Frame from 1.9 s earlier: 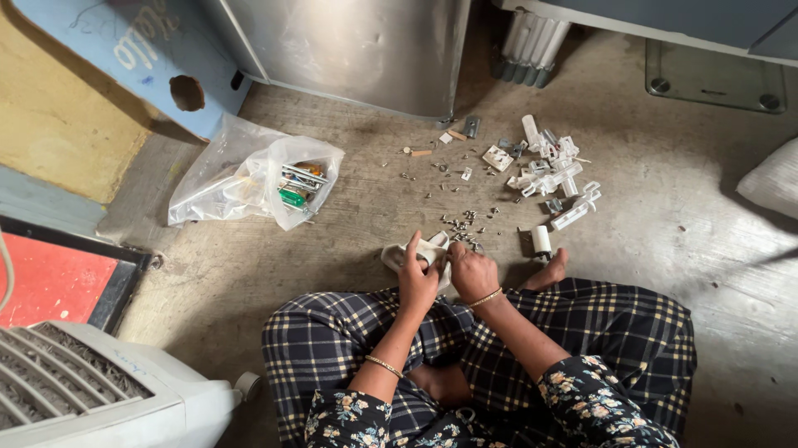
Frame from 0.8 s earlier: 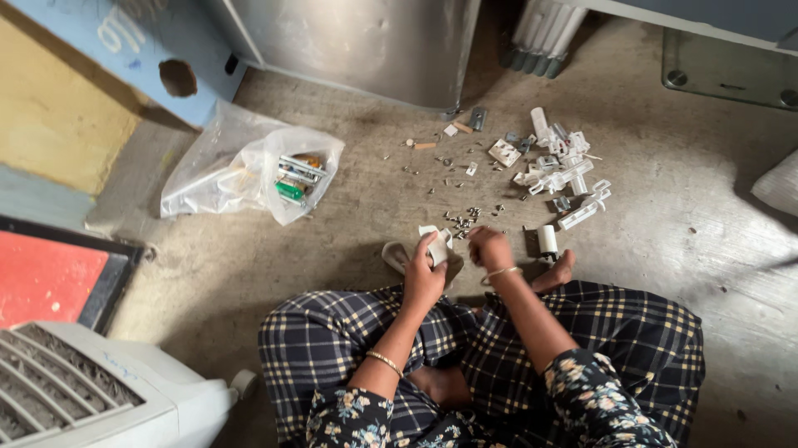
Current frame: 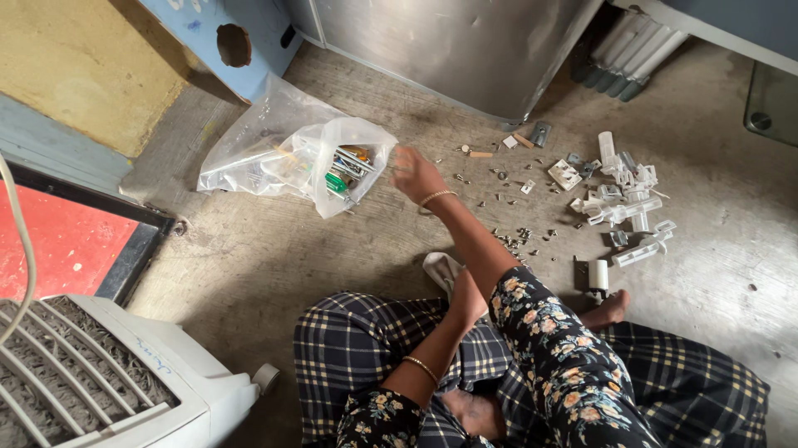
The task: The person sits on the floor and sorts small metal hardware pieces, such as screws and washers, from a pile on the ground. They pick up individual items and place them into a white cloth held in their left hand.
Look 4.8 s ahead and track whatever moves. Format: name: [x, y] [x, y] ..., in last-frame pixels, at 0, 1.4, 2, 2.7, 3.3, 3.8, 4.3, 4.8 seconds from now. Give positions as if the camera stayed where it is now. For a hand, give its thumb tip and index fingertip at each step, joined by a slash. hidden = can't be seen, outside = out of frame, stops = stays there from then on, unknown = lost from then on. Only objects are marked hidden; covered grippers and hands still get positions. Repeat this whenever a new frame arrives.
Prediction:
white cloth: [445, 273] [476, 273] [473, 271] [473, 269] stops
small metal screw: hidden hidden hidden [512, 249] [493, 264] [493, 268] [483, 273] [489, 268]
left hand: [497, 271]/[494, 261] [476, 272]/[477, 251] [476, 271]/[473, 246] [477, 278]/[477, 251] [488, 279]/[484, 245] [482, 284]/[483, 245] [477, 276]/[473, 241] [479, 280]/[472, 243]
right hand: [411, 176]/[410, 161] [533, 251]/[532, 244] [532, 249]/[529, 241] [518, 253]/[514, 249] [495, 272]/[496, 263] [495, 272]/[493, 267] [487, 276]/[488, 269] [494, 271]/[493, 267]

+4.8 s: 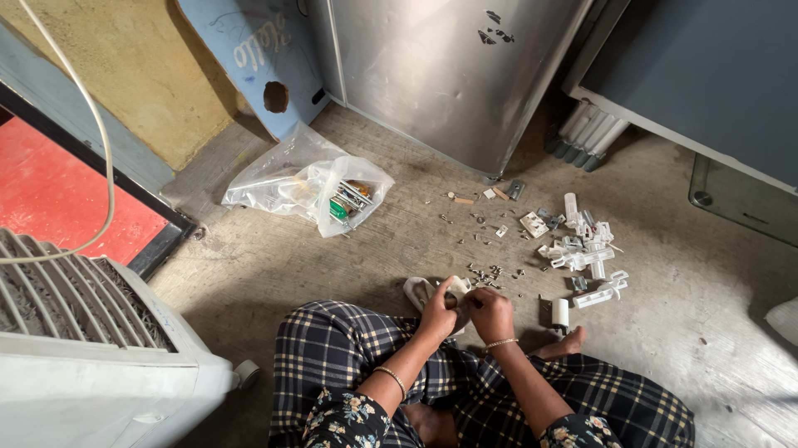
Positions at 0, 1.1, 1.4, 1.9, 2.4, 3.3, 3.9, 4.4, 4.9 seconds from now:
left hand: [454, 313]/[452, 279] [454, 313]/[456, 279] [448, 311]/[455, 285] [452, 306]/[461, 292] [455, 311]/[464, 289] [460, 309]/[462, 284] [456, 310]/[457, 282] [460, 307]/[459, 279] [455, 299]/[439, 276]

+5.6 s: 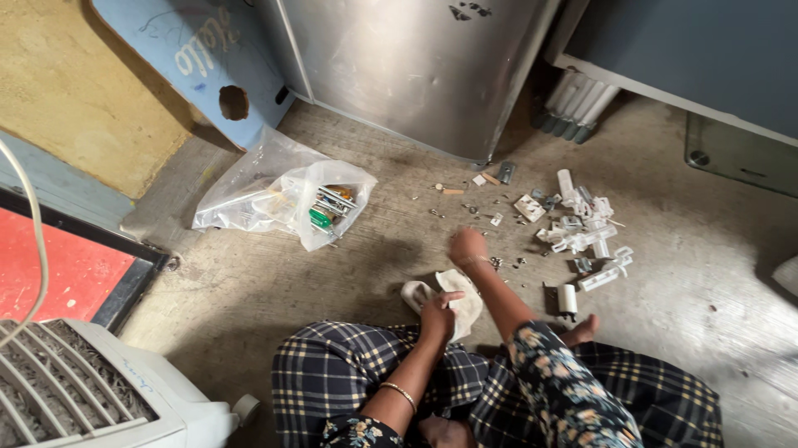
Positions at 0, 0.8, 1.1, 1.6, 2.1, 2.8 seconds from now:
left hand: [452, 312]/[463, 293] [452, 304]/[453, 286] [455, 303]/[453, 285] stops
right hand: [444, 241]/[451, 241] [535, 258]/[529, 251] [512, 273]/[500, 264] [508, 272]/[508, 264] [507, 271]/[508, 270] [502, 278]/[497, 277]

